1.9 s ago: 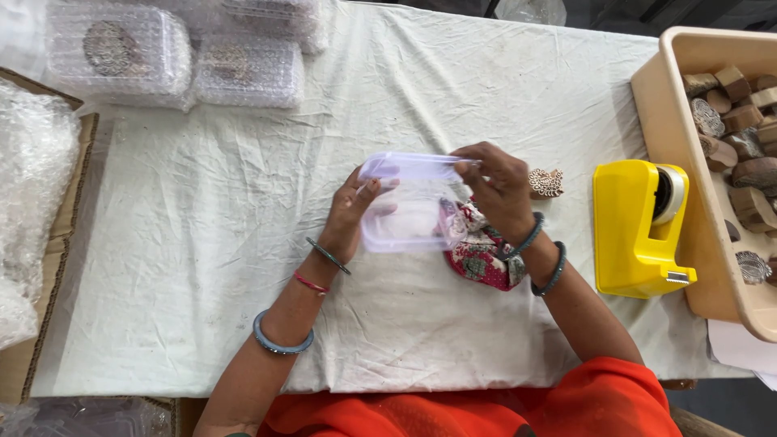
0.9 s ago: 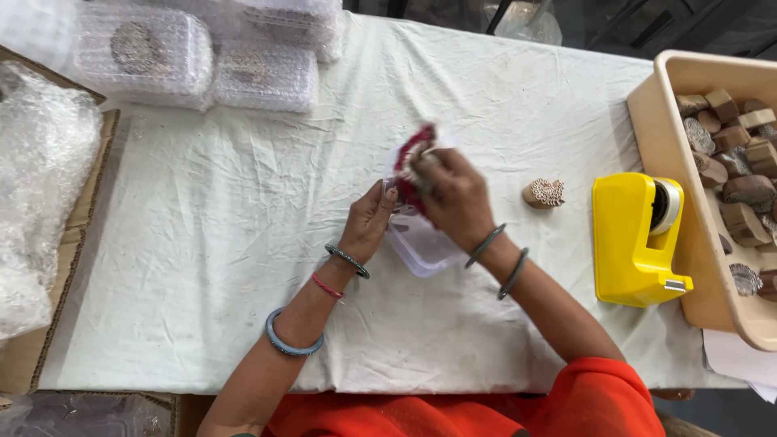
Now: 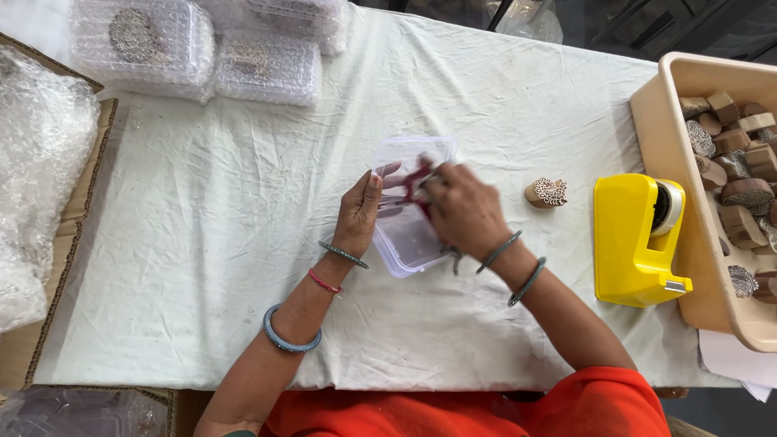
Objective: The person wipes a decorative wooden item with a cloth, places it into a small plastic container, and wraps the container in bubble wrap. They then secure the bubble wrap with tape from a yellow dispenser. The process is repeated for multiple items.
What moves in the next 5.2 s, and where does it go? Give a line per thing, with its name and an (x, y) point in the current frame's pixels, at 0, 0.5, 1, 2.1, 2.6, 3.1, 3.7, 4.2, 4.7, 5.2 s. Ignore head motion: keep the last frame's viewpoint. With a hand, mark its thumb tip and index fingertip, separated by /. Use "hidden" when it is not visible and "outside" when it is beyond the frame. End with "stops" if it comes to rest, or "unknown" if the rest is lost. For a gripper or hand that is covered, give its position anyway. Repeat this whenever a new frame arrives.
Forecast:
clear plastic hinged container: (413, 206) (412, 196) (409, 176) (393, 172) (373, 152) (375, 165) (387, 168) (387, 167) (341, 152) (376, 176)
pink and green patterned cloth: (425, 192) (430, 197) (409, 210) (392, 203) (388, 226) (401, 207) (394, 197) (384, 261) (460, 185) (403, 208)
left hand: (376, 176)/(399, 164) (381, 183)/(394, 160) (384, 183)/(401, 184) (372, 181)/(380, 182) (338, 174)/(359, 153) (353, 173)/(371, 155) (367, 180)/(375, 182) (372, 194)/(378, 168) (287, 145)/(317, 137) (328, 156)/(350, 149)
right hand: (427, 202)/(421, 193) (443, 211)/(424, 198) (403, 237)/(388, 205) (405, 206)/(397, 180) (396, 226)/(367, 205) (407, 209)/(394, 187) (398, 187)/(393, 161) (376, 232)/(372, 228) (478, 162)/(468, 152) (415, 190)/(402, 166)

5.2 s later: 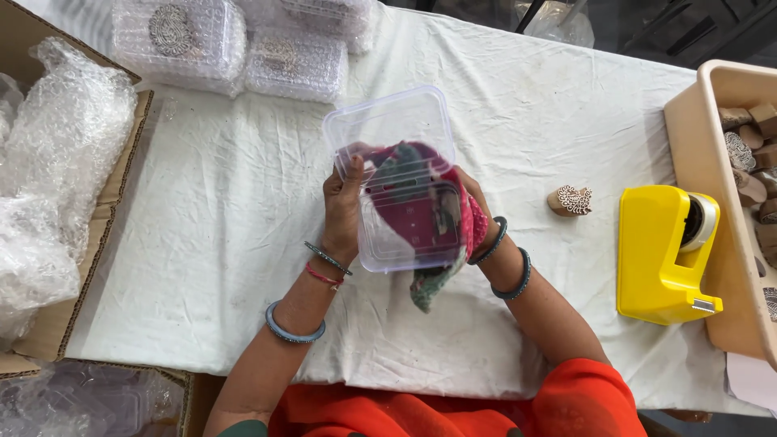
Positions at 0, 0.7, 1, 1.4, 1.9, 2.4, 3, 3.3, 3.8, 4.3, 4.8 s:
clear plastic hinged container: (398, 180) (385, 167) (340, 146) (360, 149) (375, 153) (381, 147) (403, 174) (419, 208) (421, 216) (419, 212) (417, 199)
pink and green patterned cloth: (422, 212) (444, 211) (452, 210) (389, 224) (442, 180) (383, 207) (500, 185) (435, 159) (443, 180) (464, 190) (498, 196)
left hand: (353, 158)/(374, 152) (353, 156)/(369, 143) (300, 153)/(312, 133) (330, 167)/(334, 144) (342, 161)/(345, 137) (348, 168)/(348, 139) (354, 155)/(375, 143) (387, 175)/(406, 160) (379, 177)/(408, 184) (378, 170)/(400, 185) (378, 165)/(391, 161)
right hand: (436, 196)/(423, 171) (459, 179)/(451, 166) (483, 191)/(484, 178) (384, 226)/(392, 198) (453, 157)/(452, 133) (393, 223)/(375, 202) (526, 171)/(511, 150) (417, 183)/(410, 162) (400, 201)/(383, 177) (463, 193)/(456, 184) (517, 180)/(515, 166)

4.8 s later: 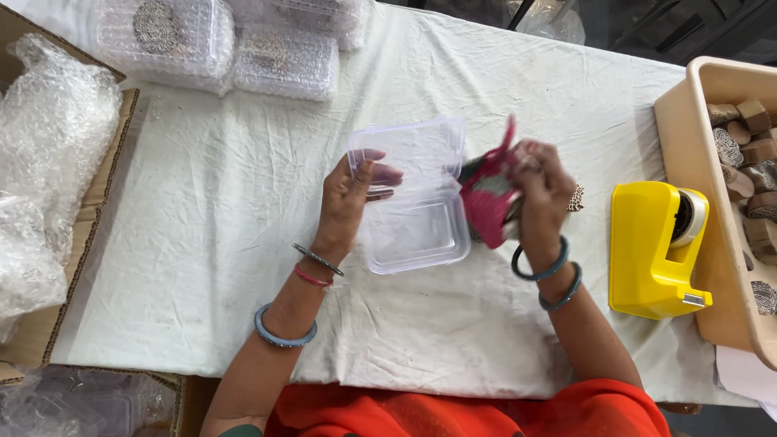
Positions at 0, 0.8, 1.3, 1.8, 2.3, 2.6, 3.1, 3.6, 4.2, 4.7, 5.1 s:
clear plastic hinged container: (410, 197) (345, 244) (335, 242) (347, 243) (358, 212) (395, 172) (415, 156) (471, 143) (478, 145) (476, 151) (476, 151)
pink and green patterned cloth: (492, 192) (379, 206) (413, 237) (398, 266) (392, 272) (448, 239) (430, 261) (468, 262) stops
carved wooden printing block: (574, 198) (574, 198) (574, 198) (574, 198) (574, 198) (574, 198) (574, 198) (574, 198) (574, 198) (565, 200) (515, 182)
left hand: (370, 163)/(384, 158) (389, 202)/(386, 178) (351, 167)/(364, 155) (338, 156)/(358, 157) (301, 157)/(313, 155) (360, 162)/(374, 150) (375, 149)/(372, 125) (457, 99)/(459, 90) (455, 175)/(435, 131) (461, 200)/(440, 139) (460, 205)/(437, 138)
right hand: (511, 176)/(508, 162) (372, 237)/(358, 218) (426, 228)/(415, 214) (405, 242)/(390, 219) (364, 297)/(382, 236) (457, 197)/(468, 166) (448, 258)/(446, 239) (527, 220)/(536, 199) (498, 214)/(499, 195) (565, 218)/(570, 175) (517, 198)/(517, 158)

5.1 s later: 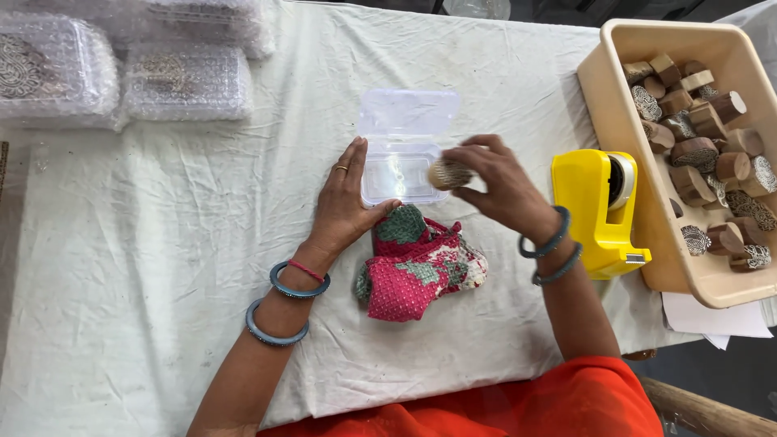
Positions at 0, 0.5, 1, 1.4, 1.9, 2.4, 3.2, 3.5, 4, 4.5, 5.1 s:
clear plastic hinged container: (404, 151) (404, 151) (404, 151) (404, 151) (404, 151) (402, 171) stops
pink and green patterned cloth: (416, 265) (416, 265) (402, 270) (519, 247) (543, 261) stops
carved wooden printing block: (449, 174) (396, 176) stops
left hand: (399, 205)/(362, 140) (398, 208)/(359, 139) (398, 206)/(358, 138) (397, 204)/(357, 138) (396, 208)/(346, 130) (362, 174)/(366, 135) (387, 217)/(371, 152) (385, 214)/(369, 156) (383, 215)/(367, 159) (377, 210)/(366, 162) (378, 210)/(360, 144)
right hand: (453, 191)/(445, 151) (396, 195)/(387, 162) (410, 306)/(395, 269) (526, 266)/(528, 248) (463, 107)/(462, 81) (423, 195)/(424, 164) (421, 216)/(425, 149) (421, 217)/(423, 149) (419, 213)/(424, 151) (418, 207)/(425, 151) (420, 213)/(439, 139)

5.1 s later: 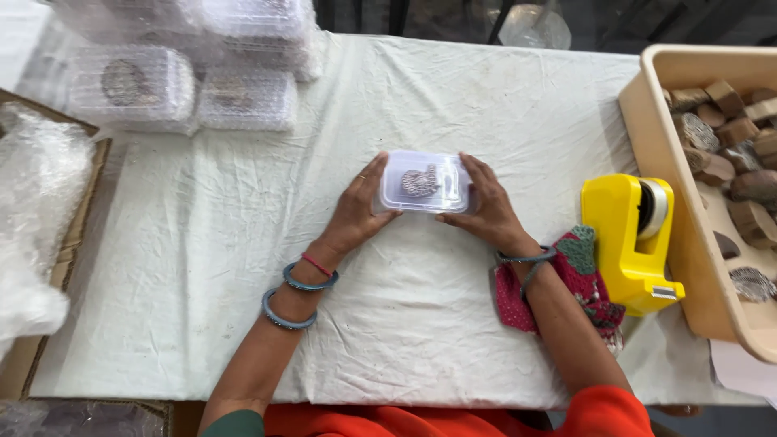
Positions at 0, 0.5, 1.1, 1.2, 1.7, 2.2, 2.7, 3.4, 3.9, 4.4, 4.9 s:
clear plastic hinged container: (426, 182) (431, 181) (433, 175) (431, 176) (437, 169) stops
carved wooden printing block: (420, 182) (428, 178) (434, 169) stops
bubble wrap sheet: hidden hidden hidden hidden (367, 234) (422, 224) (422, 209) (423, 212) (412, 241) (443, 255) (429, 242)
left hand: (400, 214)/(385, 152) (400, 208)/(377, 158) (52, 322)/outside (30, 334)/outside (342, 230)/(349, 211) (382, 198)/(386, 192) (363, 190)/(362, 171) (358, 185)/(362, 189) (375, 200)/(380, 197) (387, 237)/(397, 188) (368, 218)/(378, 186)
right hand: (439, 220)/(461, 153) (443, 219)/(466, 156) (440, 209)/(464, 154) (438, 209)/(463, 155) (434, 236)/(459, 181) (458, 210)/(453, 199) (491, 178)/(487, 180) (493, 170)/(494, 180) (413, 217)/(408, 186) (456, 193)/(453, 191) (480, 191)/(483, 193)

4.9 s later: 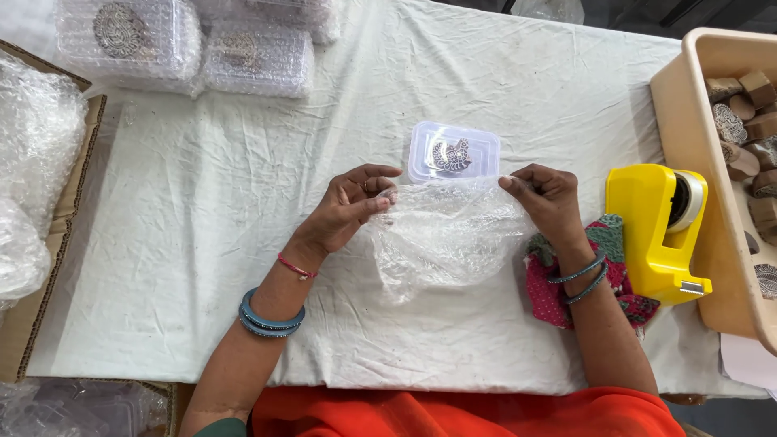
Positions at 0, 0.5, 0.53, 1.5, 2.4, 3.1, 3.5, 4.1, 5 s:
bubble wrap sheet: (447, 233) (447, 247) (447, 245) (442, 235) (453, 223) (396, 247) (401, 231) (377, 263) (376, 264)
left hand: (385, 205)/(397, 171) (408, 202)/(410, 159) (410, 203)/(411, 159) (412, 205)/(411, 216) (404, 200)/(400, 213) (363, 160)/(372, 169) (342, 155)/(349, 158) (412, 192)/(415, 195) (388, 180)/(389, 189)
right hand: (503, 181)/(505, 183) (486, 199)/(497, 156) (474, 201)/(484, 159) (455, 176)/(454, 182) (512, 142)/(503, 152) (449, 218)/(449, 189) (495, 178)/(492, 163) (433, 217)/(433, 178) (449, 208)/(452, 218)

